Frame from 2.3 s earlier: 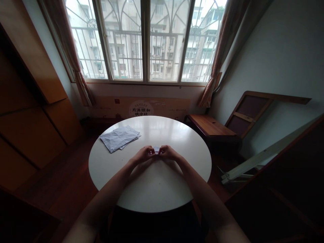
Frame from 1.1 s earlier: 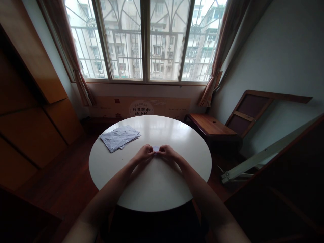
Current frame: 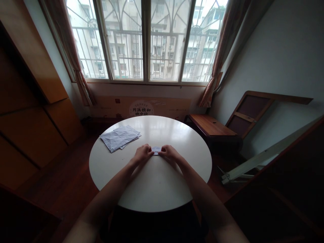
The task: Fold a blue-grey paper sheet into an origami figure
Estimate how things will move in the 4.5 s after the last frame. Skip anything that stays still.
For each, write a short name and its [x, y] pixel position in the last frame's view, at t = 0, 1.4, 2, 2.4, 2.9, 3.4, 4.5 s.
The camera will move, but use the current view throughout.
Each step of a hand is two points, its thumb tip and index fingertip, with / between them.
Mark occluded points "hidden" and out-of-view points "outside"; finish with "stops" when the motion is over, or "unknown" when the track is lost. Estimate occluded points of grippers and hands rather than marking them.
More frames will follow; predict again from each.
left hand: [153, 152]/[151, 154] [157, 156]/[157, 157] [154, 153]/[155, 152] stops
right hand: [159, 153]/[161, 154] [160, 154]/[158, 149] [157, 153]/[155, 154] stops

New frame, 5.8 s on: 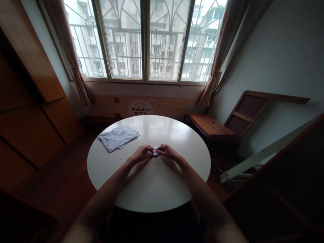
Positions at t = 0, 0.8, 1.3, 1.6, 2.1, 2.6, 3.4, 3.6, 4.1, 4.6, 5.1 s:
left hand: [154, 155]/[155, 154] [153, 154]/[156, 154] [154, 154]/[155, 154] [154, 153]/[155, 153] [154, 154]/[156, 152] [154, 155]/[156, 154] [149, 151]/[152, 151] [151, 152]/[153, 152] [151, 153]/[153, 152] [153, 154]/[156, 154] [148, 151]/[150, 153]
right hand: [157, 152]/[155, 153] [155, 152]/[154, 153] [156, 153]/[155, 153] [156, 152]/[156, 153] [157, 152]/[158, 152] [159, 152]/[159, 152] [158, 151]/[155, 150] [157, 152]/[154, 152] [161, 148]/[162, 152] [156, 155]/[154, 153] [157, 155]/[155, 153]

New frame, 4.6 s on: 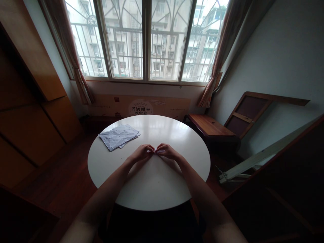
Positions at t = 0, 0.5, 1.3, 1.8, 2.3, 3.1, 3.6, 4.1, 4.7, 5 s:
left hand: [153, 153]/[156, 154] [148, 151]/[150, 152] [141, 146]/[144, 146] [151, 151]/[154, 150] [153, 154]/[157, 153] stops

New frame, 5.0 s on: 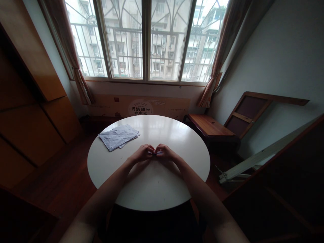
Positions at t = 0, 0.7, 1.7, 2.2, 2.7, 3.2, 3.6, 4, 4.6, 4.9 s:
folded blue-grey origami paper: [156, 153] [156, 153] [158, 143] [154, 146] [155, 145] [153, 145] [153, 145] [154, 147] stops
left hand: [154, 157]/[156, 155] [153, 156]/[155, 154] [155, 145]/[152, 148] [157, 147]/[153, 149] [156, 146]/[153, 147] [156, 146]/[152, 147] [156, 146]/[152, 147] [154, 143]/[153, 146] [154, 144]/[153, 147] [155, 146]/[152, 150]
right hand: [155, 156]/[155, 154] [156, 155]/[155, 154] [159, 143]/[160, 144] [154, 147]/[155, 147] [155, 146]/[156, 146] [155, 147]/[156, 146] [154, 147]/[156, 146] [156, 145]/[156, 146] stops

